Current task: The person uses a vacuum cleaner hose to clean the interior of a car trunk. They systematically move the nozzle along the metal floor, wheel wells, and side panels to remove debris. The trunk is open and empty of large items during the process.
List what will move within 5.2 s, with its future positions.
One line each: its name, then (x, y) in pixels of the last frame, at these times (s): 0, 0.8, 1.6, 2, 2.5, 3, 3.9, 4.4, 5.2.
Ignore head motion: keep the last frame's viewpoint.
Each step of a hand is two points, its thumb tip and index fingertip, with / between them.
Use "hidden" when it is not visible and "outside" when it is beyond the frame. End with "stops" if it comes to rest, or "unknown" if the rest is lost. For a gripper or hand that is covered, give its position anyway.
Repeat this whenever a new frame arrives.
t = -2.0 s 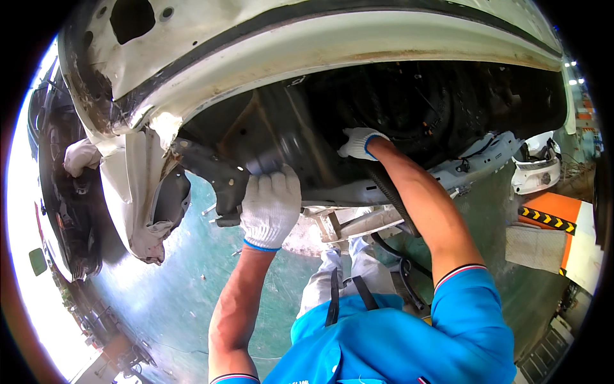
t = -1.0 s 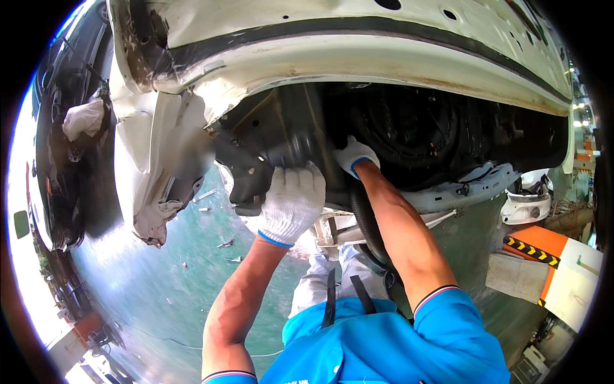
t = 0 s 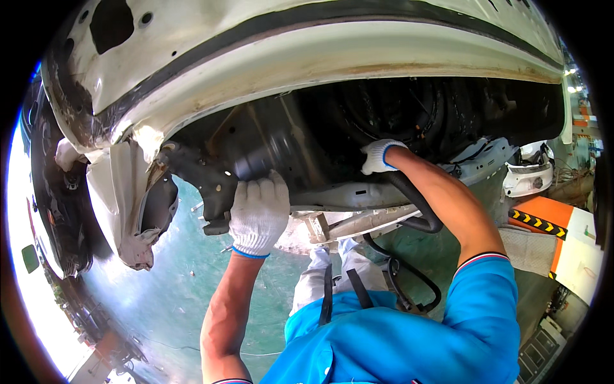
black ribbed vacuum hose with nozzle: (411, 190) (409, 193) (426, 181) (457, 196) (452, 200) (452, 197) (461, 200) (470, 190) (446, 196)
left hand: (274, 193)/(270, 173) (267, 187)/(264, 175) (263, 187)/(258, 176) (262, 189)/(258, 177) (262, 188)/(258, 177) (258, 193)/(256, 186) (257, 196)/(254, 192) (260, 190)/(256, 178) (264, 188)/(260, 177)
right hand: (370, 171)/(366, 159) (369, 175)/(359, 151) (397, 184)/(373, 164) (431, 180)/(410, 162) (406, 178)/(384, 161) (417, 181)/(394, 166) (431, 181)/(406, 167) (447, 177)/(423, 163) (408, 178)/(403, 166)

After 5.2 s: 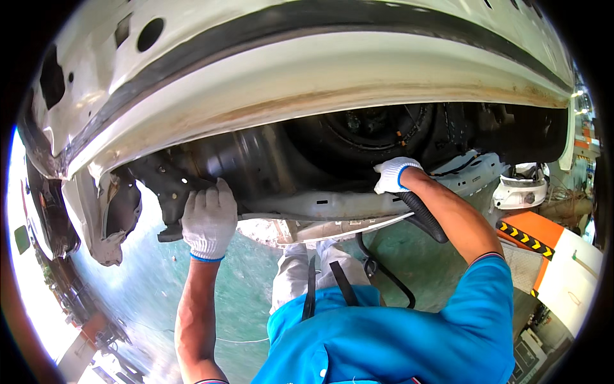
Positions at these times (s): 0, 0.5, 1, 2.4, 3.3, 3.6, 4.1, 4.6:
black ribbed vacuum hose with nozzle: (422, 212) (388, 216) (375, 209) (432, 227) (434, 222) (447, 220) (419, 223) (445, 224)
left hand: (224, 194)/(220, 183) (232, 198)/(226, 180) (241, 199)/(235, 181) stops
right hand: (382, 189)/(379, 174) (342, 185)/(343, 165) (321, 172)/(329, 152) (398, 199)/(408, 167) (405, 200)/(409, 167) (420, 201)/(426, 169) (373, 189)/(365, 162) (431, 211)/(429, 176)

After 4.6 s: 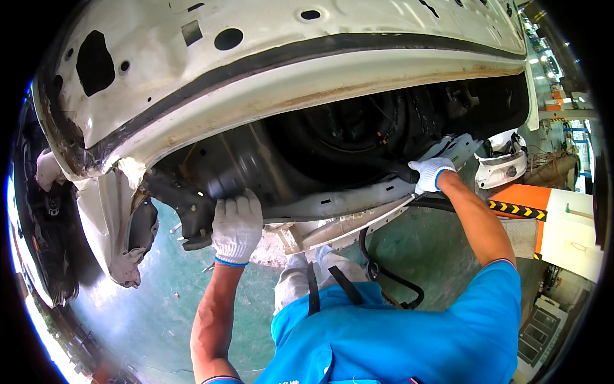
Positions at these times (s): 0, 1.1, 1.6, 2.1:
black ribbed vacuum hose with nozzle: (435, 201) (344, 208) (343, 211) (334, 242)
left hand: (251, 211)/(245, 191) (251, 206)/(245, 190) (270, 196)/(259, 178) (314, 172)/(309, 181)
right hand: (419, 193)/(411, 163) (312, 188)/(319, 181) (316, 181)/(322, 168) (327, 207)/(326, 180)

